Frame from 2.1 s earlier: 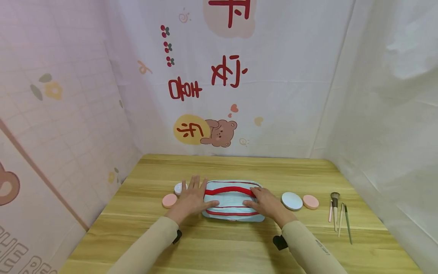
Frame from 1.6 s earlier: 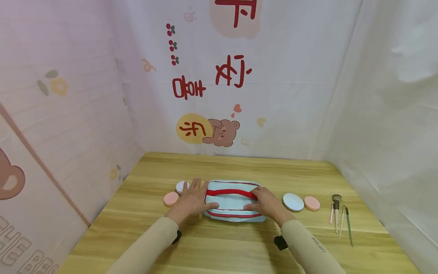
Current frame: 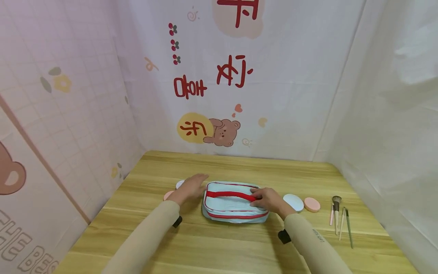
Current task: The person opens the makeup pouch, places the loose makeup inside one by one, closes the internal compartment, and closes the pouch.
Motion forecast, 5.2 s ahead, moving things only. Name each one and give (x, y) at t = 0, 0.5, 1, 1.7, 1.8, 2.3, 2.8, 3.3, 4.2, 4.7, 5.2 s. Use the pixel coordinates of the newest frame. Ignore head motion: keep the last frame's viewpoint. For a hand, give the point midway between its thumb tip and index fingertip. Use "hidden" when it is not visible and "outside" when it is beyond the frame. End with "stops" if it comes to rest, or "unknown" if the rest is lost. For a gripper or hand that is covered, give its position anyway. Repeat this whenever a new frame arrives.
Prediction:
left hand: (208, 182) (208, 183) (211, 187) (211, 187) (211, 187) (207, 187) (208, 187) (206, 186) (203, 188) (203, 191) (201, 194)

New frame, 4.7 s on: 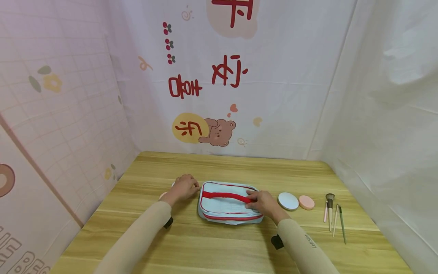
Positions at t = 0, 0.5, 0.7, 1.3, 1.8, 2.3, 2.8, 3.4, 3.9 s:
left hand: (199, 191) (197, 194) (197, 195) (197, 199) (197, 204) (197, 213) (202, 224) (212, 229) (235, 228)

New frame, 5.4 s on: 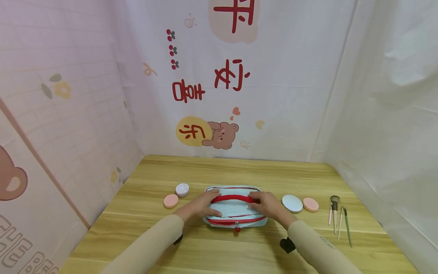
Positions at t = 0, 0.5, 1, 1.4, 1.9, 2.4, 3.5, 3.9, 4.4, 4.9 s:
right hand: (249, 203) (241, 219) (239, 232) (243, 227) (244, 229) (241, 229) (260, 228) (270, 225) (274, 216) (276, 207)

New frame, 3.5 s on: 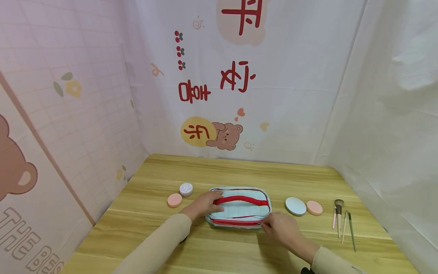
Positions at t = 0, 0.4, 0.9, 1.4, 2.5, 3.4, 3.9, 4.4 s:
right hand: (264, 229) (273, 227) (278, 218) (279, 208) (275, 198) (265, 187) (264, 185) (269, 184)

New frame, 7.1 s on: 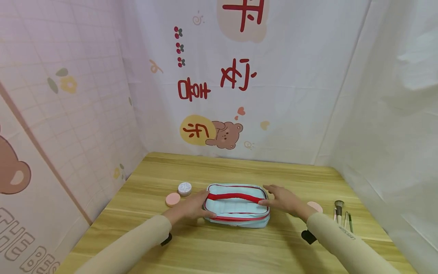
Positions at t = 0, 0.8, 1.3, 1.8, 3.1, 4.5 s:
left hand: (215, 205) (215, 206) (214, 201) (215, 195) (213, 184) (220, 202)
right hand: (262, 195) (263, 207) (265, 203) (266, 197) (266, 182) (257, 206)

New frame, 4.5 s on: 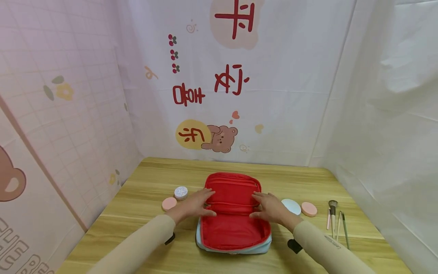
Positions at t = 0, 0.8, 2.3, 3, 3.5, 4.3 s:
left hand: (215, 204) (216, 218) stops
right hand: (252, 207) (252, 217) (283, 200) (331, 203) (347, 218) (336, 221)

